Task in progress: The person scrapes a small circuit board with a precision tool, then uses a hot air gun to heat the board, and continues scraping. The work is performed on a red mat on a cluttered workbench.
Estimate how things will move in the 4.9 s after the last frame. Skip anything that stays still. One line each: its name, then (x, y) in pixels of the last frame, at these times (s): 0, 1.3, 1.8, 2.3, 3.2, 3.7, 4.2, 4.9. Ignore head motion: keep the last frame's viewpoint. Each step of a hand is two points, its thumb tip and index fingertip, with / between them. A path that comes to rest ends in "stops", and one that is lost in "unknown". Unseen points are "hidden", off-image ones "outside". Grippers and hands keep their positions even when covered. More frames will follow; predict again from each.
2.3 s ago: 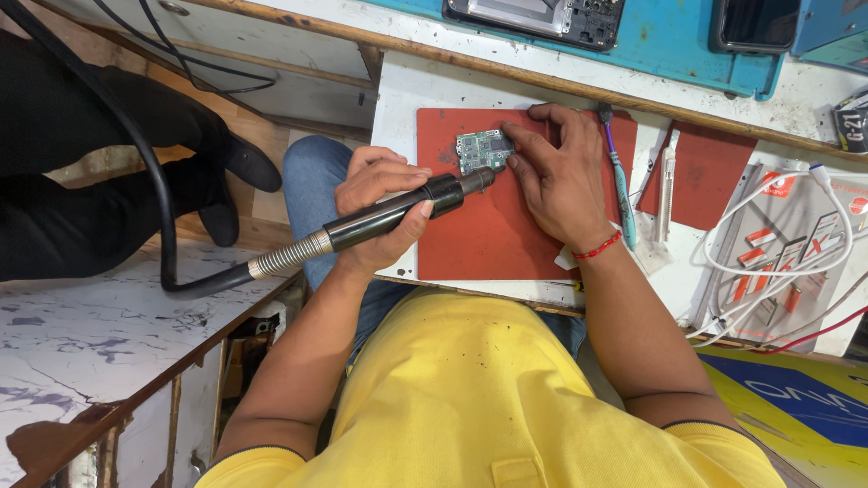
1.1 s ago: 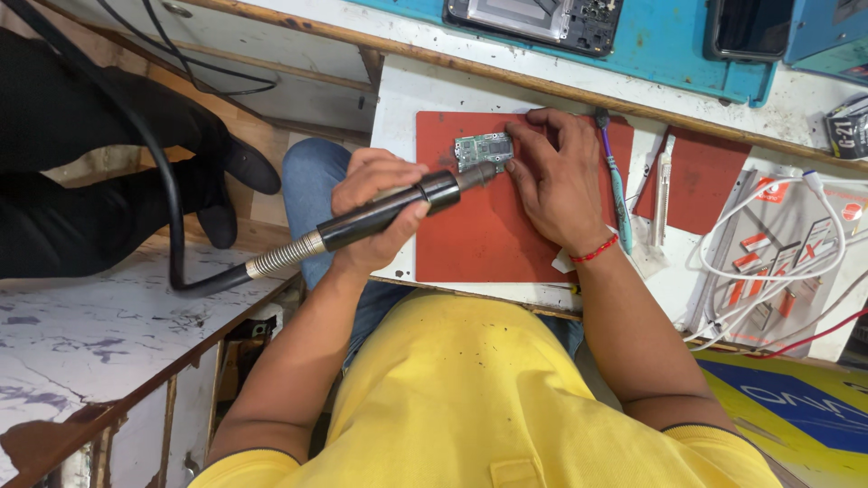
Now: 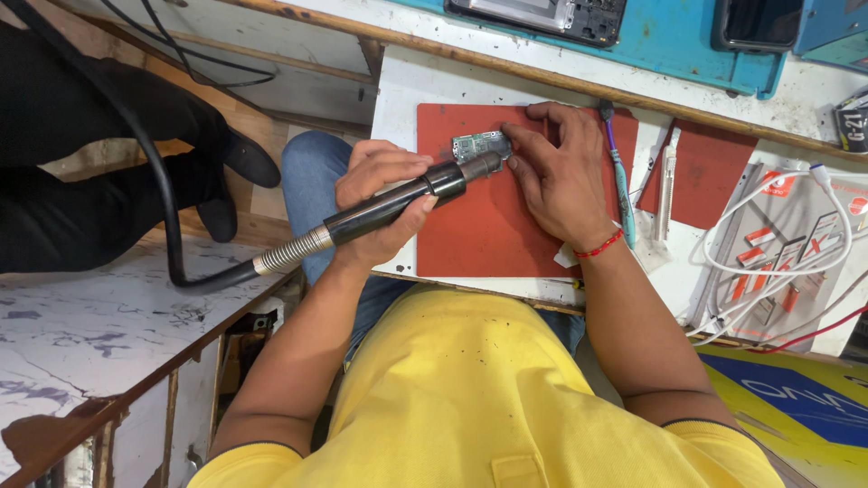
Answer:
small green circuit board: (480, 149) (503, 136) (507, 137) (501, 144) (487, 152) (482, 158) stops
right hand: (513, 164)/(506, 132) (530, 151)/(531, 118) (536, 151)/(538, 118) (529, 155)/(530, 122) (518, 168)/(518, 135) (513, 172)/(510, 141) stops

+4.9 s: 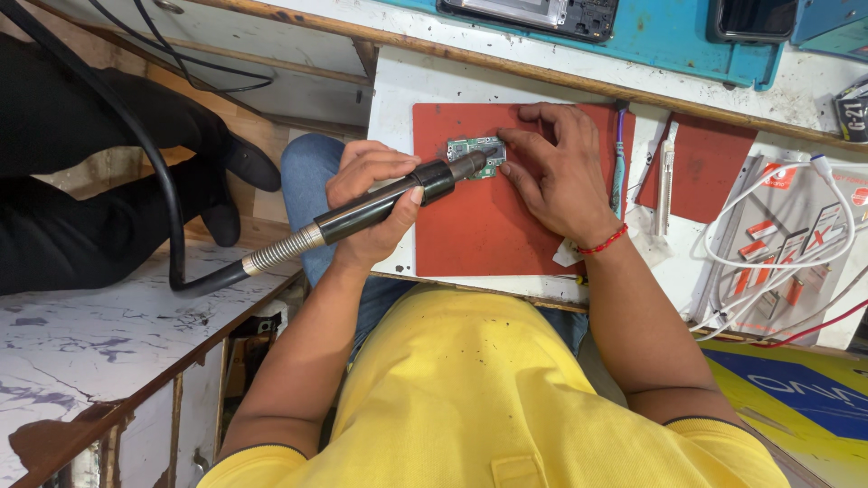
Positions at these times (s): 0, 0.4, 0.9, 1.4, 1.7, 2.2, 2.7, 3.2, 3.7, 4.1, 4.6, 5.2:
black hot air gun handpiece: (385, 202) (377, 204) (385, 202) (373, 196) (379, 198) (370, 201) (395, 231) outside outside outside stops
purple and teal toothbrush: (618, 167) (618, 167) (618, 167) (618, 167) (618, 167) (618, 167) (618, 167) (618, 167) (618, 167) (628, 173) (606, 179) (515, 178)
left hand: (422, 191)/(410, 172) (412, 188)/(401, 174) (426, 196)/(414, 173) (413, 181)/(400, 161) (415, 184)/(404, 162) (406, 183)/(393, 165) (418, 233)/(408, 178) (171, 23)/(186, 1) outside (373, 16)/(367, 18) (482, 171)/(475, 129) (473, 175)/(463, 127)
right hand: (506, 168)/(504, 136) (506, 167)/(503, 135) (505, 168)/(502, 136) (516, 157)/(514, 124) (515, 156)/(513, 123) (515, 155)/(513, 123) (460, 217)/(450, 172) (487, 188)/(519, 137) (471, 204)/(490, 148) (603, 166)/(615, 151) (616, 188)/(628, 172) (540, 204)/(522, 160)

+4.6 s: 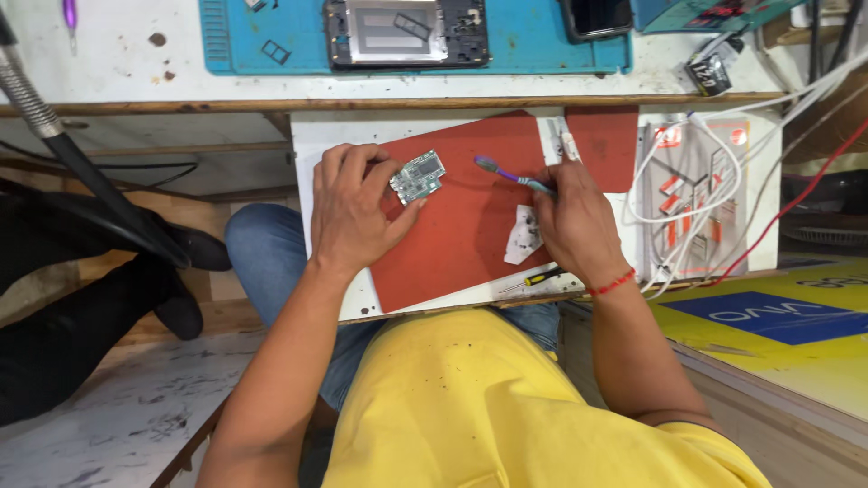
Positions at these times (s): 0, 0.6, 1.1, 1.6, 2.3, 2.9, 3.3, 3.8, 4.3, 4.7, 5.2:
purple and teal toothbrush: (529, 183) (453, 200) (460, 172) (440, 211) (445, 212) (461, 175) (453, 207) (462, 181) (436, 183) (438, 206) (444, 203)
left hand: (416, 203)/(399, 168) (409, 208)/(388, 168) (404, 207)/(382, 171) (401, 206)/(372, 155) (406, 212)/(374, 181) (409, 211)/(382, 184) (409, 211)/(381, 183) (408, 211)/(382, 182) (404, 208)/(375, 170) (405, 202)/(373, 148) (403, 204)/(382, 171)
right hand: (539, 189)/(545, 173) (476, 219)/(450, 185) (481, 215)/(440, 177) (466, 228)/(423, 193) (466, 227)/(430, 187) (478, 220)/(443, 180) (471, 221)/(438, 187) (476, 212)/(444, 176) (470, 227)/(435, 190) (470, 220)/(428, 182) (476, 222)/(428, 186)

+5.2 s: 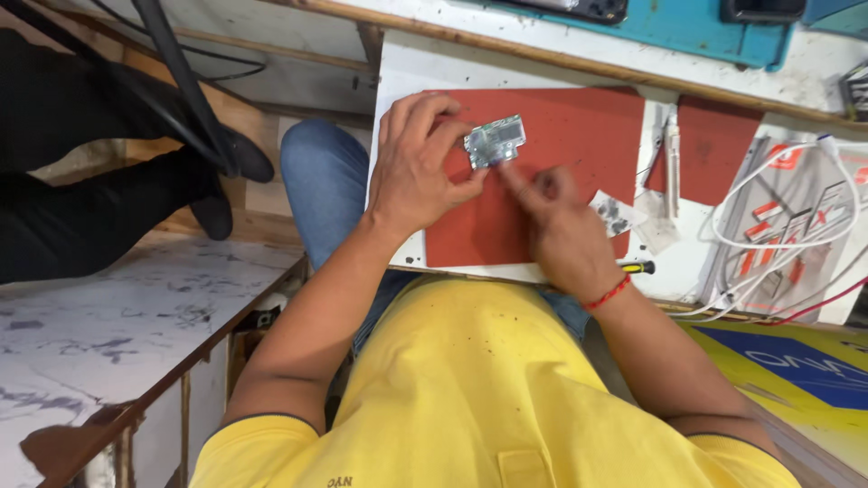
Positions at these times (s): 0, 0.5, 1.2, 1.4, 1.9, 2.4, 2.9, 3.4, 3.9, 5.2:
small green circuit board: (495, 141) (495, 145) (496, 162) (499, 157) (500, 143) (501, 153) (498, 153) (499, 139) stops
purple and teal toothbrush: (515, 179) (524, 173) (525, 202) (505, 202) (510, 181) (520, 192) (517, 191) (535, 159) (550, 147) (542, 150)
left hand: (478, 171)/(467, 130) (487, 176)/(468, 113) (476, 193)/(464, 151) (484, 189)/(472, 148) (480, 180)/(468, 140) (482, 187)/(470, 148) (482, 183)/(470, 137) (480, 169)/(469, 128) (484, 174)/(468, 138) (479, 175)/(466, 141)
right hand: (547, 206)/(509, 157) (549, 208)/(517, 154) (547, 220)/(517, 173) (544, 222)/(507, 171) (538, 203)/(510, 161) (545, 219)/(516, 172) (547, 211)/(519, 166) (550, 196)/(517, 155) (556, 206)/(532, 157) (554, 207)/(532, 157)

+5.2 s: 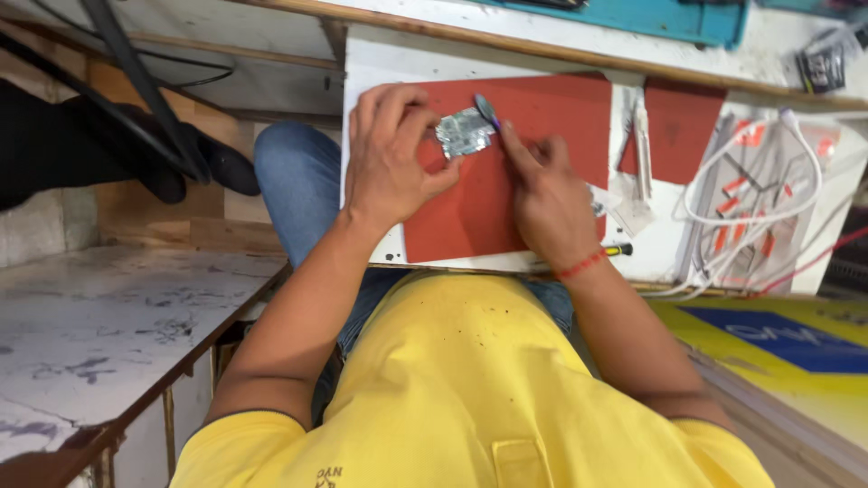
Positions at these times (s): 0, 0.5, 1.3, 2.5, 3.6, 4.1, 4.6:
purple and teal toothbrush: (510, 140) (498, 141) (481, 171) (483, 148) (508, 148) (497, 168) (482, 175)
left hand: (448, 171)/(431, 137) (447, 169)/(430, 132) (444, 168)/(427, 113) (448, 172)/(428, 132) stops
right hand: (527, 196)/(500, 148) (515, 182)/(486, 137) (498, 189)/(460, 147) (511, 187)/(478, 145) (524, 188)/(496, 148) (523, 190)/(490, 146) (516, 188)/(481, 149)

